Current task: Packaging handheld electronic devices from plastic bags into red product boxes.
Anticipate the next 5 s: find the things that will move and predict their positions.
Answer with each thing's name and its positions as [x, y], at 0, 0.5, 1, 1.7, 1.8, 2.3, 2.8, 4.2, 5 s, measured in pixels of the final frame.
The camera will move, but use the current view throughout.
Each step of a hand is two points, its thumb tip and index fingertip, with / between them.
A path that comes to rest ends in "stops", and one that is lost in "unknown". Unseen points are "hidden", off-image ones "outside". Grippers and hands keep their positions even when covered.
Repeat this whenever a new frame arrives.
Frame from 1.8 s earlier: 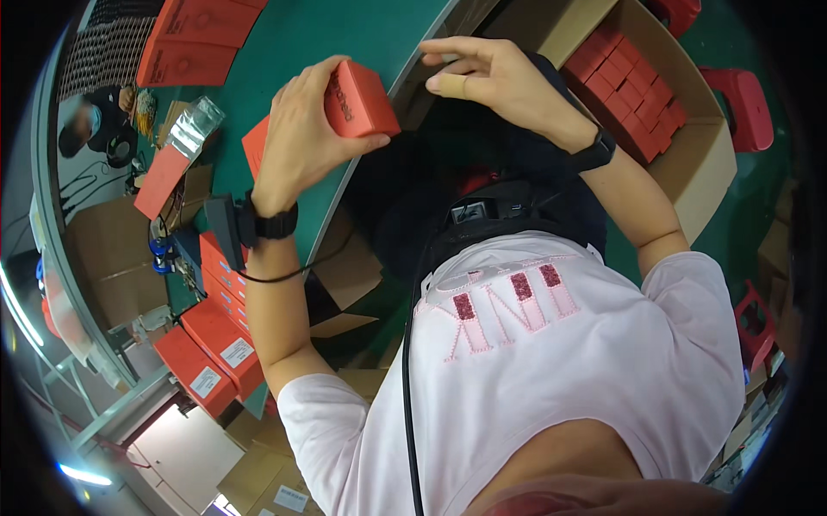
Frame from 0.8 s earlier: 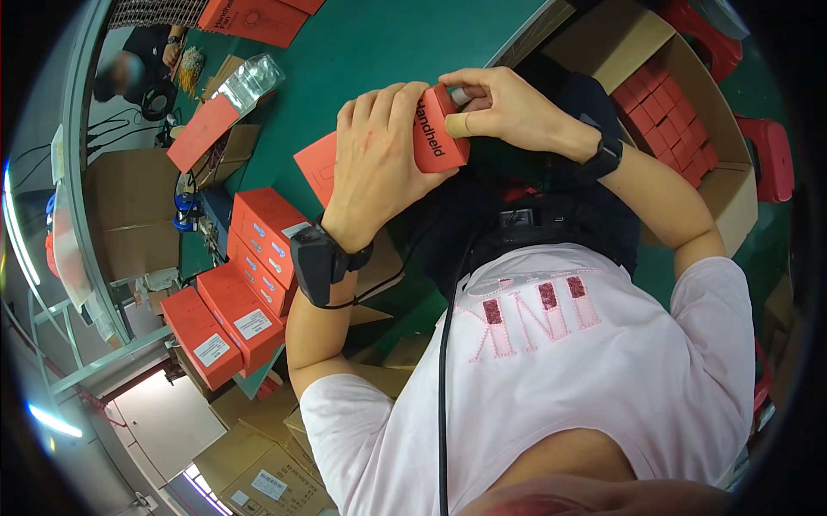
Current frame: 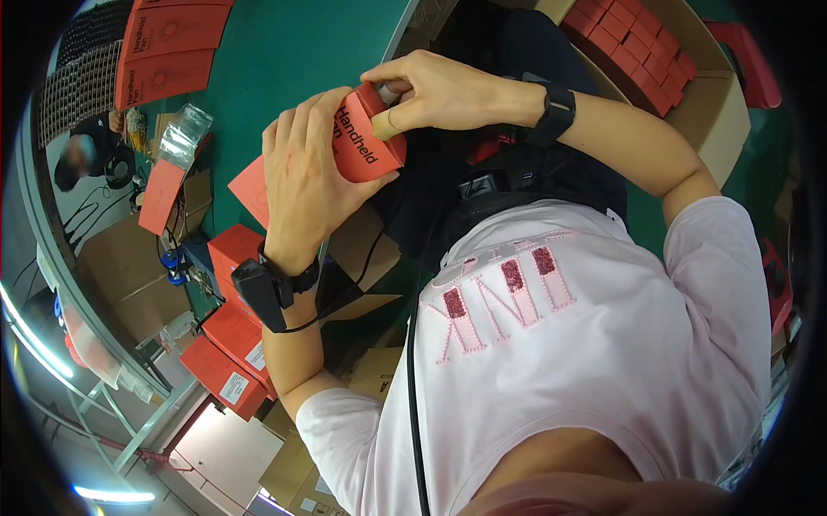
red Handheld Fan box: [336, 144] [322, 146] [297, 143] [301, 142] [299, 140] [270, 150] [259, 171] [211, 242] [211, 242]
clear plastic tray: hidden hidden [330, 133] [340, 120] [338, 117] [305, 69] [271, 102] stops
white plastic bag: hidden hidden hidden hidden hidden [309, 66] [292, 69] [237, 167] [237, 148]
left hand: [380, 166]/[350, 90] [360, 177]/[319, 102] [346, 175]/[281, 99] [353, 166]/[297, 92] [353, 164]/[294, 91] [321, 143]/[251, 98] [328, 94]/[240, 67] [153, 203]/[160, 155] [187, 181]/[185, 144]
right hand: [376, 133]/[367, 90] [395, 85]/[375, 64] [408, 117]/[389, 128] [374, 136]/[330, 101] [355, 128]/[334, 109] outside [268, 48]/[277, 42] [305, 166]/[296, 159] [354, 180]/[344, 174]

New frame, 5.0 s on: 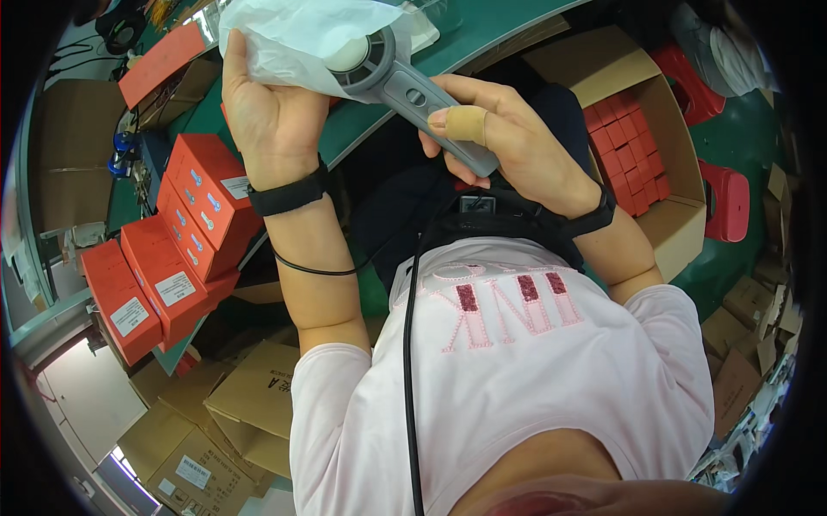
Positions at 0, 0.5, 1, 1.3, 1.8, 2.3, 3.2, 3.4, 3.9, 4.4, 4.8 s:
red Handheld Fan box: [271, 73] [271, 73] [271, 73] [271, 73] [271, 73] [271, 73] [294, 68] [292, 68] [302, 64] outside outside
clear plastic tray: [429, 21] [429, 21] [429, 21] [429, 21] [429, 21] [429, 21] [429, 21] [429, 21] [429, 21] outside outside
white plastic bag: [310, 36] [321, 36] outside [414, 0] outside outside outside [386, 9] [391, 15] outside outside
left hand: [226, 41]/[256, 5] [223, 28]/outside [478, 29]/outside outside outside [473, 104]/[470, 52] [369, 76]/[306, 14] [371, 80]/[313, 18] [364, 82]/[310, 20] [394, 29]/outside outside
right hand: [435, 119]/[403, 117] [444, 118]/[404, 89] [493, 52]/[493, 9] [473, 76]/[477, 24] [494, 61]/outside [501, 108]/[476, 98] [442, 1]/outside [380, 6]/outside outside unknown

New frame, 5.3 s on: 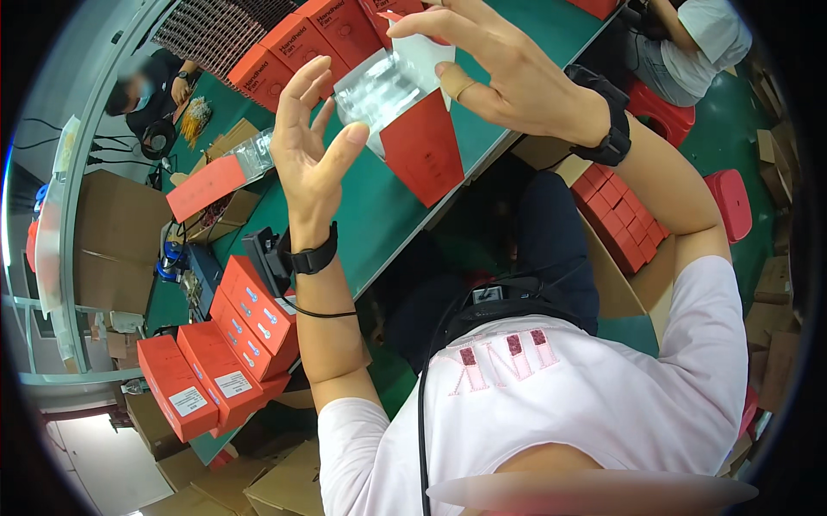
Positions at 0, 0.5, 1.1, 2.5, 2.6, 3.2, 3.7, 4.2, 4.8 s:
red Handheld Fan box: [419, 142] [408, 155] [359, 163] [337, 74] hidden hidden hidden hidden hidden
clear plastic tray: [381, 93] [375, 147] hidden hidden hidden hidden hidden hidden hidden
red Handheld Fan box: [258, 302] [258, 302] [258, 302] [258, 302] [258, 302] [296, 251] [337, 196] [381, 211] [383, 222]
left hand: [363, 123]/[311, 59] [377, 136]/[361, 103] [436, 157]/[337, 134] [391, 212]/[371, 202] [406, 214]/[385, 203] [377, 336]/[359, 337] [366, 272]/[336, 231] [432, 230]/[413, 159] [426, 236]/[414, 175]
right hand: [431, 70]/[401, 16] [404, 113]/[402, 33] [386, 154]/[354, 142] [326, 71]/[264, 45] [272, 192]/[197, 151] [344, 291]/[303, 249] [382, 228]/[372, 162] [452, 182]/[448, 144] [424, 220]/[422, 178]

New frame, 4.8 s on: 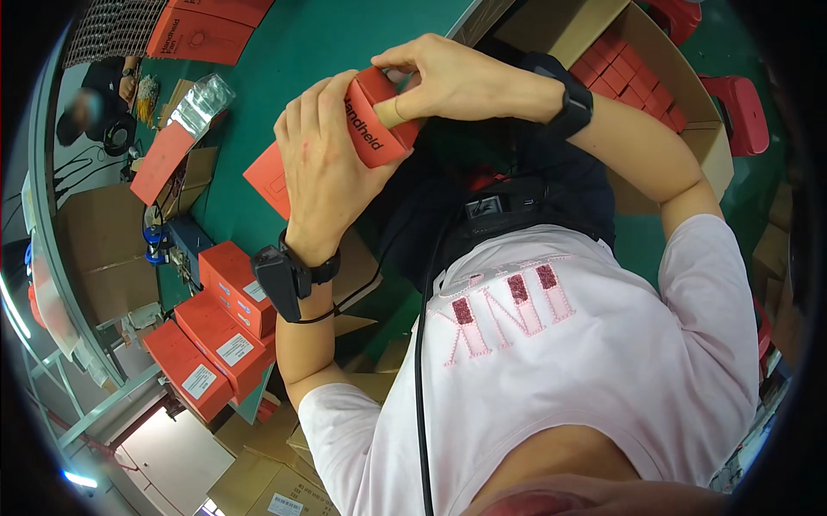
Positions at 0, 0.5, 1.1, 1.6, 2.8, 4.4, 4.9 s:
red Handheld Fan box: [344, 135] [342, 139] [302, 136] [321, 138] [296, 143] hidden [225, 197]
clear plastic tray: hidden hidden [338, 128] [365, 121] [354, 69] stops
white plastic bag: hidden hidden hidden hidden [340, 65] [288, 99] [320, 123]
left hand: [394, 141]/[357, 74] [382, 160]/[344, 83] [357, 162]/[280, 86] [371, 170]/[318, 82] [345, 96]/[288, 61] [208, 190]/[231, 137] [198, 168]/[241, 109]
right hand: [383, 123]/[379, 75] [383, 108]/[370, 92] [427, 106]/[386, 120] [400, 105]/[340, 87] [346, 30]/[354, 20] [371, 72]/[351, 17] [403, 54]/[373, 67]

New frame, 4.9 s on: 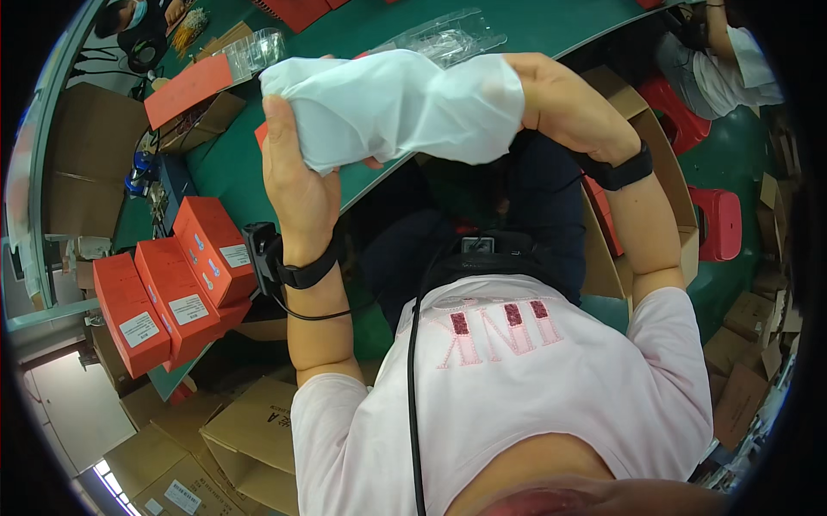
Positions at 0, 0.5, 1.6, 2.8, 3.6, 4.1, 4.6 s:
red Handheld Fan box: [269, 137] [269, 137] [269, 137] [269, 137] [269, 137] [333, 108] [332, 104]
white plastic bag: [394, 110] [326, 92] [337, 94] [379, 38] [426, 93] [424, 46] [417, 70]
gray handheld fan: hidden [451, 110] [409, 138] hidden hidden hidden hidden
left hand: [263, 94]/[322, 65] [180, 137]/[213, 90] [268, 82]/[305, 52] [335, 33]/[365, 19] [518, 140]/[508, 97] [395, 122]/[351, 44] [397, 126]/[394, 62]
right hand: [488, 86]/[452, 87] [450, 145]/[426, 97] [438, 165]/[406, 114] [487, 45]/[487, 22] [483, 163]/[486, 72] [482, 42]/[439, 23] [427, 81]/[398, 36]

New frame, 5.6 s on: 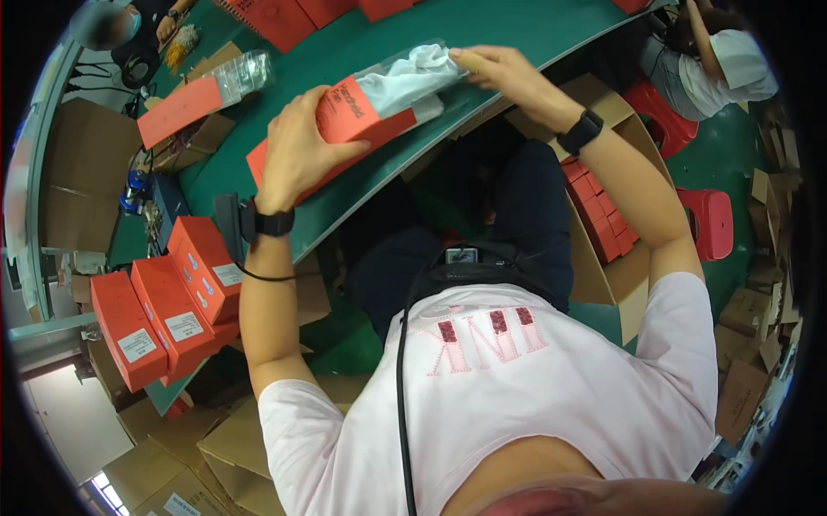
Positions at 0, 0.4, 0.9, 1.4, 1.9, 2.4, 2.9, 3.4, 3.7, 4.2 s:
red Handheld Fan box: [329, 133] [347, 90] [301, 140] [287, 146] [283, 145] [296, 136] [292, 31] hidden hidden hidden
clear plastic tray: [413, 77] outside [280, 113] hidden hidden hidden hidden hidden hidden hidden
white plastic bag: [408, 80] [317, 5] [296, 123] hidden hidden hidden hidden hidden hidden hidden
red Handheld Fan box: [205, 267] [205, 267] [205, 267] [205, 267] [205, 267] [205, 267] [205, 267] [205, 267] [210, 254] [234, 212]
left hand: [363, 144]/[324, 86] [377, 91]/[285, 41] [371, 137]/[257, 91] [364, 133]/[253, 125] [374, 126]/[269, 115] [384, 143]/[289, 121] [362, 164]/[296, 140] [352, 240]/[333, 229] [369, 266]/[358, 255] [276, 280]/[219, 278]
right hand: [451, 60]/[451, 60] [396, 22]/outside [321, 68]/outside [309, 152]/[267, 113] [301, 150]/[273, 129] [303, 181]/[269, 126] [292, 16]/outside [233, 122]/[163, 91] [268, 298]/[208, 297] [300, 232]/[251, 204]

